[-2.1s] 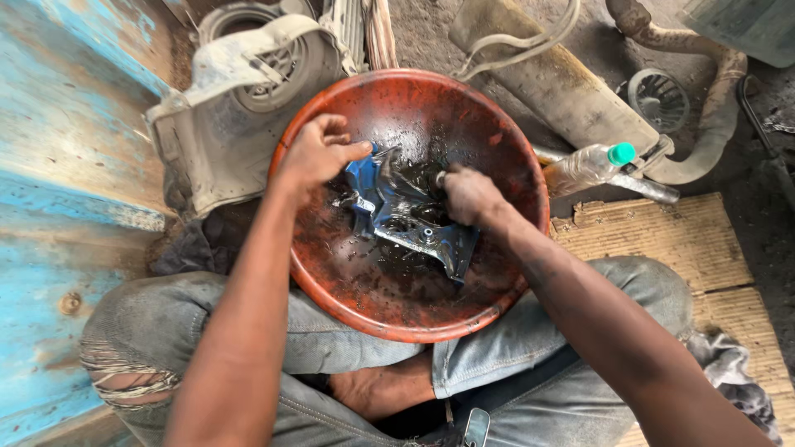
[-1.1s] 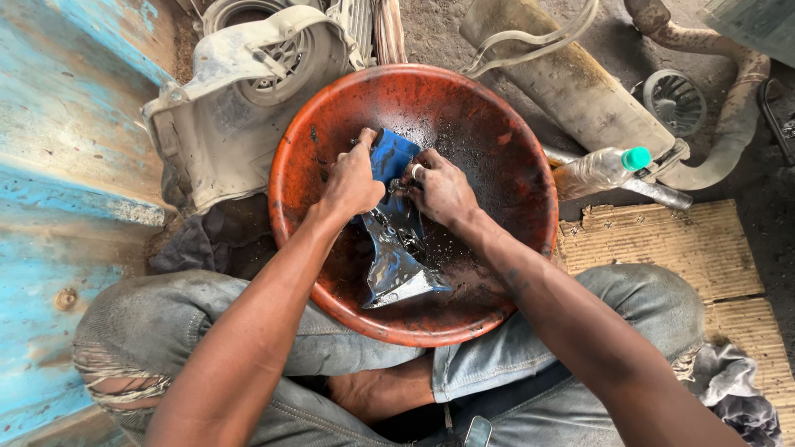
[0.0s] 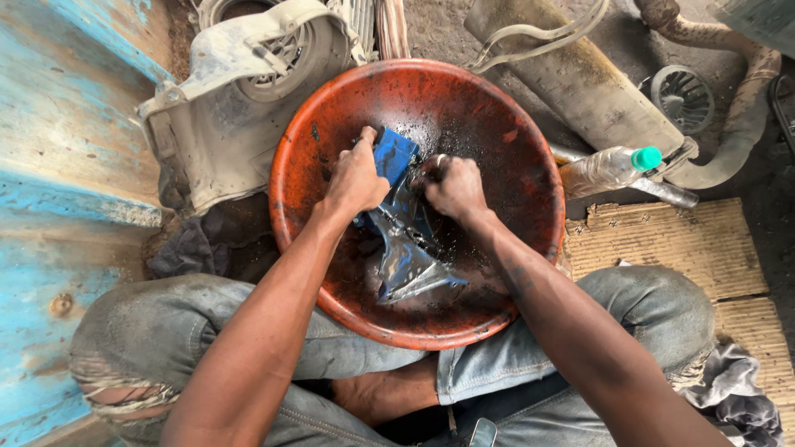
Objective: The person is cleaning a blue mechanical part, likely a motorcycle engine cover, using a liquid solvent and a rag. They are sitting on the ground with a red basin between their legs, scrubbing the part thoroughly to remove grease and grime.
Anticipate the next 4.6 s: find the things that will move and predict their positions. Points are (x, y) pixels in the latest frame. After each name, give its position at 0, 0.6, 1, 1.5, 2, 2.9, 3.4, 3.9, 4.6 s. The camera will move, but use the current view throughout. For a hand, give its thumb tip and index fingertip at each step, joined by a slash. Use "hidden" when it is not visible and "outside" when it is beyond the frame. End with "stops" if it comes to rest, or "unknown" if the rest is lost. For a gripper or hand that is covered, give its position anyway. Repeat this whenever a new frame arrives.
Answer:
small dark scrubbing rag: (422, 180) (430, 168) (418, 178) (418, 177) (426, 171) (417, 180) (423, 175) (446, 168) (425, 178)
right hand: (425, 178)/(426, 170) (431, 180)/(430, 170) (420, 175)/(421, 170) (416, 178)/(417, 167) (426, 168)/(427, 161) (411, 183)/(418, 172) (432, 174)/(428, 163) (449, 177)/(437, 164) (447, 186)/(429, 178)

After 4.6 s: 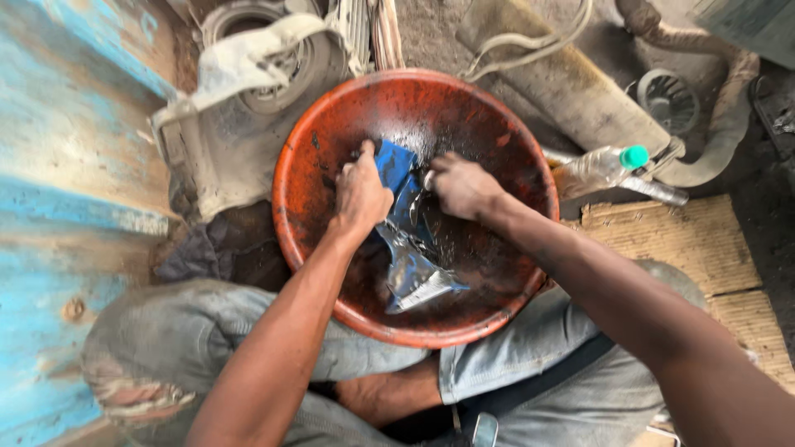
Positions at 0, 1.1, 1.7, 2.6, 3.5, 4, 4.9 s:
small dark scrubbing rag: (426, 181) (428, 173) (438, 176) (433, 185) (419, 221) (426, 236) (421, 222)
left hand: (376, 186)/(365, 140) (376, 188)/(367, 143) (370, 188)/(367, 142) (372, 183)/(364, 136) (375, 178)/(381, 138) (377, 182)/(382, 139) (382, 179)/(389, 140)
right hand: (448, 189)/(430, 181) (422, 181)/(426, 165) (430, 177)/(444, 151) (434, 194)/(428, 181) (433, 230)/(416, 224) (442, 247)/(423, 242) (428, 225)/(424, 218)

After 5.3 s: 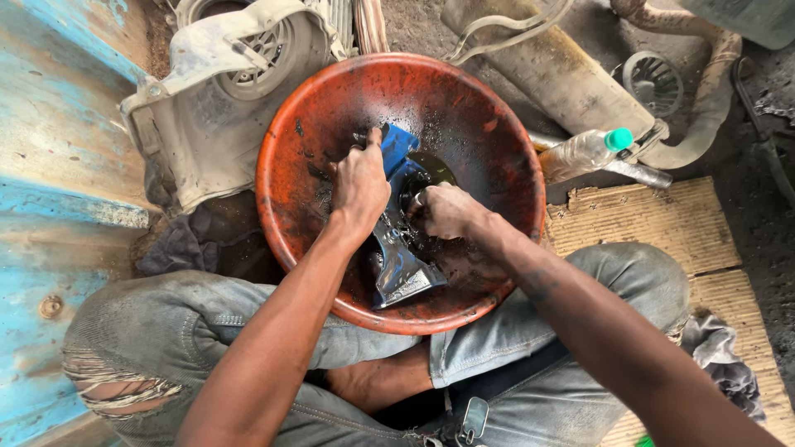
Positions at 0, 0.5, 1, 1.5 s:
small dark scrubbing rag: (415, 214) (411, 212) (435, 169) (417, 173)
right hand: (422, 218)/(408, 215) (428, 220)/(407, 217) (432, 170)/(430, 166) (421, 159)/(424, 161)

